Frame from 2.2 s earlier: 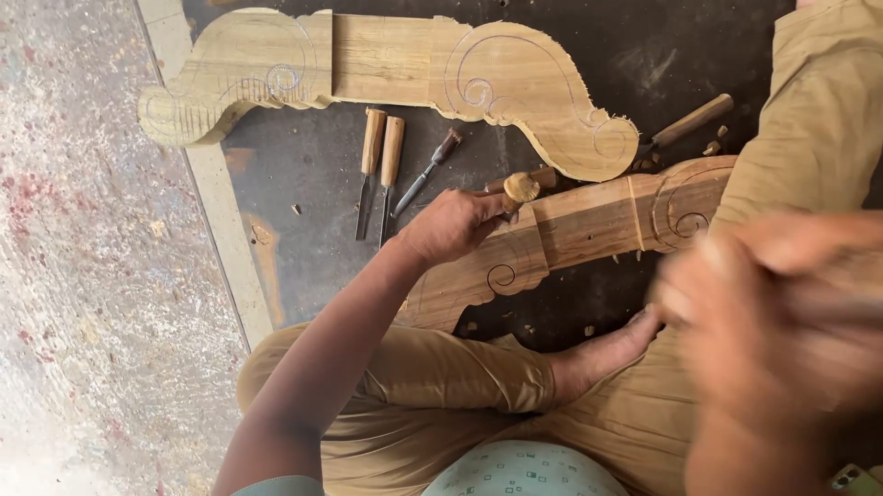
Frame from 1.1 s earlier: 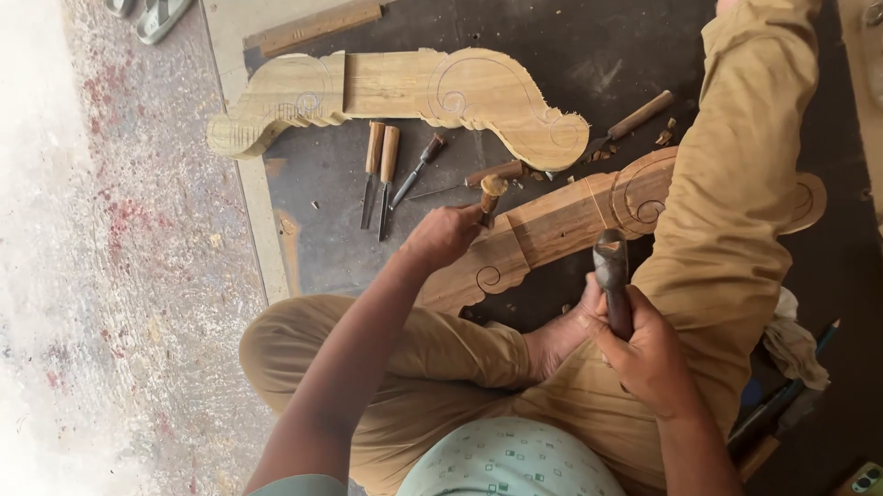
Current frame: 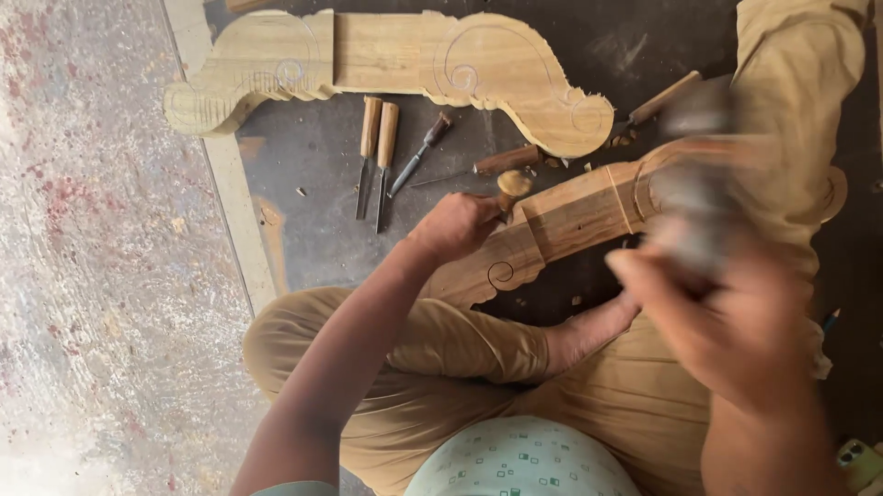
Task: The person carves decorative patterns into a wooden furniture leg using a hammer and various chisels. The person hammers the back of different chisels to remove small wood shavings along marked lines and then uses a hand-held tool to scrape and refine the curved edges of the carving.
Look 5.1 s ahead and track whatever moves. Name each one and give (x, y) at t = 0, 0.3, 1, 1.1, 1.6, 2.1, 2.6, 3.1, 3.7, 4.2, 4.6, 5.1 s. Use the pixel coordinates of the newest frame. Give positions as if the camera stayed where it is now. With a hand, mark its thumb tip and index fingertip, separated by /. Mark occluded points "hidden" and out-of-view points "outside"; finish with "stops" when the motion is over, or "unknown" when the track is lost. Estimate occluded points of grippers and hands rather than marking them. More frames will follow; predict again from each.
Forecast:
ball-peen hammer: (694, 200) (546, 202) (867, 317) (824, 311) (559, 214) (836, 240) (573, 206) (591, 222) (621, 210) (876, 252) (729, 234) (784, 272)
chisel with dark brown handle: (509, 196) (503, 208) (526, 198) (528, 191) (517, 209) (545, 222) (524, 215) (534, 209) (567, 239) (565, 222) (576, 250) (583, 244)
left hand: (500, 221)/(505, 214) (498, 215)/(506, 216) (513, 221)/(524, 212) (515, 221)/(529, 212) (510, 217)/(533, 209) (520, 228)/(532, 227) (523, 214)/(535, 215) (533, 224)/(544, 217) (532, 226)/(555, 227) (532, 234)/(553, 232) (531, 236)/(565, 237) (548, 239)/(578, 239)
right hand: (632, 262)/(655, 252) (559, 230)/(571, 223) (724, 252)/(735, 272) (625, 251)/(641, 251) (584, 245)/(599, 222) (703, 268)/(719, 288) (605, 254)/(619, 246) (629, 258)/(642, 259) (625, 267)/(649, 255) (700, 291)/(709, 279) (699, 296)/(718, 289) (720, 333)/(745, 329)

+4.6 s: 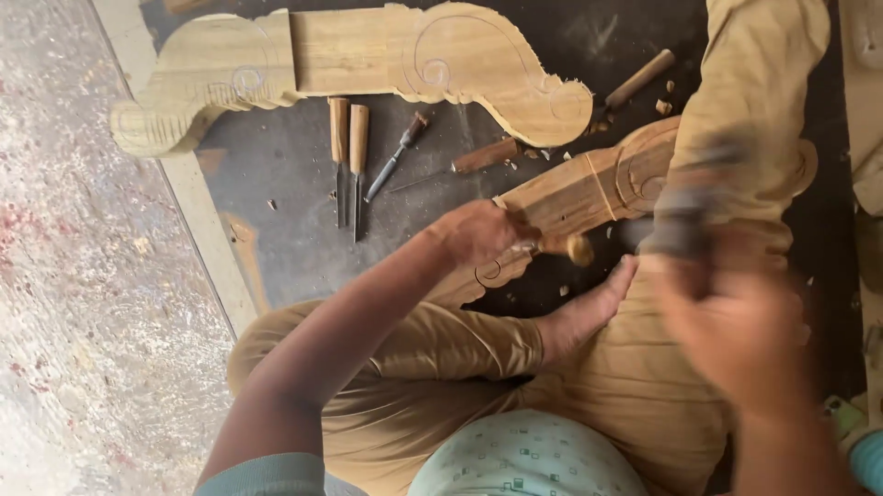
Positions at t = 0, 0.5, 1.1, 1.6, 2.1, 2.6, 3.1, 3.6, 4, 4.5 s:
ball-peen hammer: (690, 214) (743, 245) (825, 396) (808, 420) (821, 439) (846, 425) (613, 296) (593, 244) (559, 207) (557, 224)
chisel with dark brown handle: (552, 245) (558, 239) (565, 225) (569, 229) (570, 238) (567, 262) (557, 277) (453, 221) (454, 241) (420, 223)
left hand: (507, 235)/(540, 233) (524, 237)/(553, 234) (526, 233)/(559, 227) (538, 245)/(561, 241) (544, 256)/(571, 247) (536, 264)/(563, 267) (535, 269)/(556, 277) (490, 249)/(479, 240) (488, 252)/(461, 229) (455, 239)/(441, 223)
right hand: (669, 275)/(686, 267) (692, 309)/(715, 303) (703, 306)/(719, 312) (669, 321)/(692, 307) (670, 317)/(695, 310) (645, 323)/(668, 314) (602, 326)/(622, 311) (571, 268)/(584, 271) (550, 235)/(559, 227) (543, 256)/(543, 240)

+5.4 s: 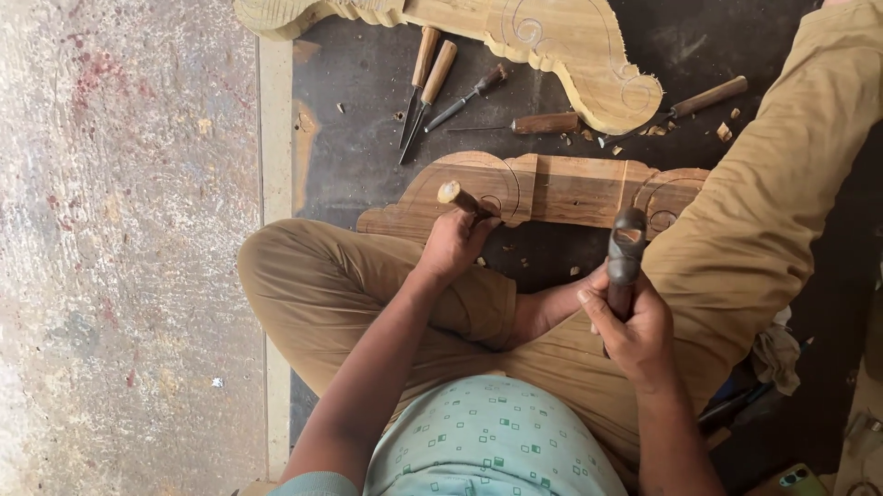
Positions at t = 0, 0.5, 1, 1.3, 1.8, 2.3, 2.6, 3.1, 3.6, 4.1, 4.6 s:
ball-peen hammer: (624, 269) (500, 201) (497, 194) (521, 173) (509, 161) (540, 135) (499, 170) (497, 146) (551, 168) (606, 261) (596, 201)
chisel with dark brown handle: (465, 203) (468, 205) (471, 207) (473, 208) (474, 204) (475, 199) (487, 192) (492, 186) (468, 206) (466, 200) (460, 201)
left hand: (495, 220)/(494, 213) (501, 223)/(499, 223) (503, 225)/(502, 220) (499, 226)/(496, 224) (501, 221)/(497, 225) (505, 214)/(501, 215) (508, 214)/(505, 209) (515, 212)/(512, 203) (499, 213)/(497, 207) (498, 217)/(495, 210) (486, 214)/(485, 207)
right hand: (583, 295)/(594, 290) (530, 230)/(541, 206) (538, 228)/(550, 204) (537, 215)/(550, 192) (535, 208)/(552, 192) (547, 194)/(556, 157) (544, 200)/(550, 173) (544, 193)/(554, 166) (566, 217)/(578, 192) (581, 292)/(593, 295) (553, 248)/(574, 251)

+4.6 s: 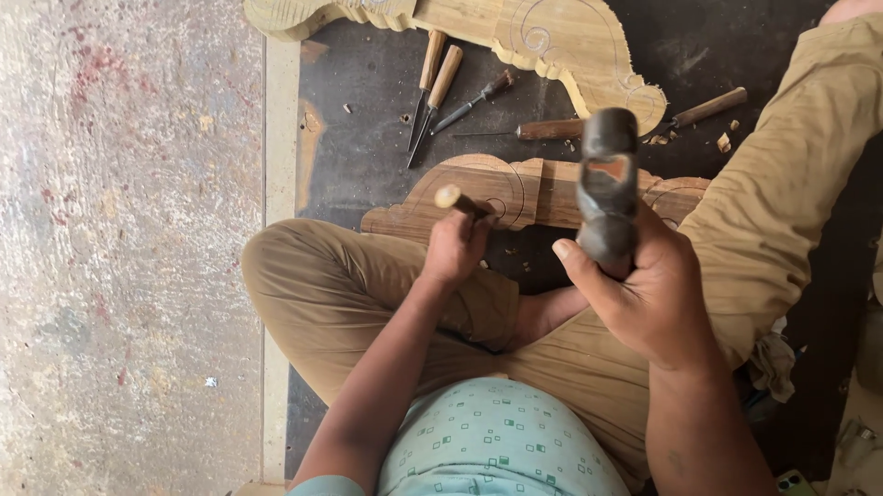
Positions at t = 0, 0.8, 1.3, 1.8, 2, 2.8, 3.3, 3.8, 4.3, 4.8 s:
ball-peen hammer: (610, 207) (596, 215) (511, 184) (524, 169) (499, 196) (514, 190) (587, 209) (612, 298) (622, 288) (579, 237)
chisel with dark brown handle: (464, 204) (476, 205) (472, 213) (481, 206) (484, 206) (498, 203) (506, 201) (377, 230) (352, 207) (367, 191)
left hand: (489, 217)/(488, 210) (500, 225)/(496, 218) (499, 226)/(497, 223) (503, 224)/(503, 222) (505, 226)/(504, 219) (517, 222)/(515, 213) (516, 219)/(514, 215) (426, 230)/(422, 223) (376, 228)/(387, 214) (386, 219)/(396, 208)
right hand: (566, 251)/(587, 255) (556, 256)/(571, 252) (528, 224)/(544, 210) (528, 212)/(543, 203) (541, 222)/(553, 203) (552, 214)/(562, 193) (567, 252)/(584, 241) (586, 312)/(597, 310) (595, 302)/(603, 301) (550, 248)/(558, 238)

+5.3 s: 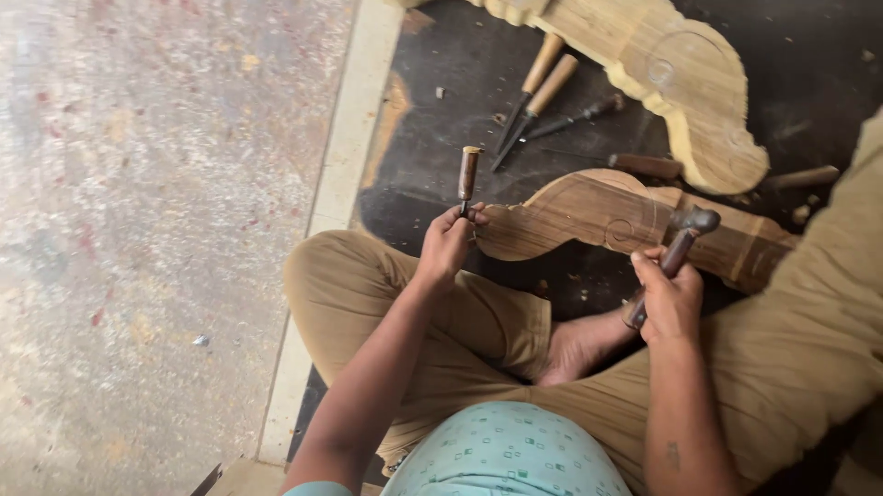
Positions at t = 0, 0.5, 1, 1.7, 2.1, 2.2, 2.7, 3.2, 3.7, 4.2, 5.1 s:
ball-peen hammer: (676, 256) (797, 332) (695, 230) (669, 232) stops
chisel with dark brown handle: (466, 186) (467, 199) (535, 278) outside outside outside outside outside outside outside (476, 326)
brown carved wooden furniture leg: (706, 237) (706, 237) (761, 270) (711, 247) stops
left hand: (468, 223)/(482, 220) (470, 223)/(481, 212) (511, 276)/(524, 271) (553, 391)/(577, 389) (565, 404)/(589, 402) (571, 412)/(596, 412) outside outside outside outside (463, 307)/(486, 276)
right hand: (636, 257)/(645, 255) (736, 328)/(749, 324) (688, 261)/(715, 240) (632, 277)/(665, 267) (630, 298)/(631, 290) (663, 291)/(670, 283) (517, 303)/(514, 296) (521, 320)/(529, 319) (526, 325)/(521, 322) (538, 318)/(527, 303) (698, 270)/(703, 256)

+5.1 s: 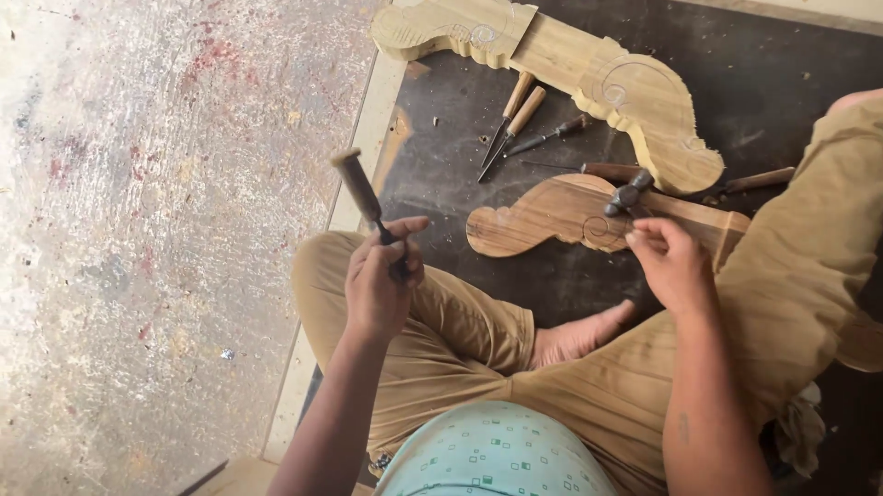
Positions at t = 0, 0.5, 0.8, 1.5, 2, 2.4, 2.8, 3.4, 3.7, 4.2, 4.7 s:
ball-peen hammer: (639, 207) (639, 207) (639, 207) (610, 225) (610, 226) (608, 228) (616, 223) (655, 257) (645, 269) (741, 274) (636, 191)
chisel with dark brown handle: (371, 211) (445, 110) (455, 107) stops
chisel with tan wooden handle: (506, 116) (506, 116) (506, 116) (506, 116) (506, 116) (486, 115) (457, 98) (521, 171) (530, 189) (524, 207) (517, 202)
chisel with pale wooden handle: (512, 132) (512, 132) (512, 132) (512, 132) (498, 127) stops
left hand: (399, 247)/(421, 223) (446, 164)/(440, 153) (446, 159)/(438, 145) (483, 155)/(477, 152) (485, 155)/(482, 156) (478, 142)/(468, 137) (473, 140)/(471, 139) (495, 200)/(501, 189) (497, 197)/(516, 195) (495, 202)/(520, 196) (491, 206)/(515, 202)
right hand: (631, 236)/(638, 225) (627, 227)/(643, 206) (628, 230)/(639, 211) (604, 244)/(631, 229) (604, 242)/(625, 236) (602, 245)/(623, 238) (606, 241)/(624, 239) (614, 263)/(623, 263) (607, 274)/(613, 276) (658, 224)/(657, 242) (587, 208)/(606, 204)

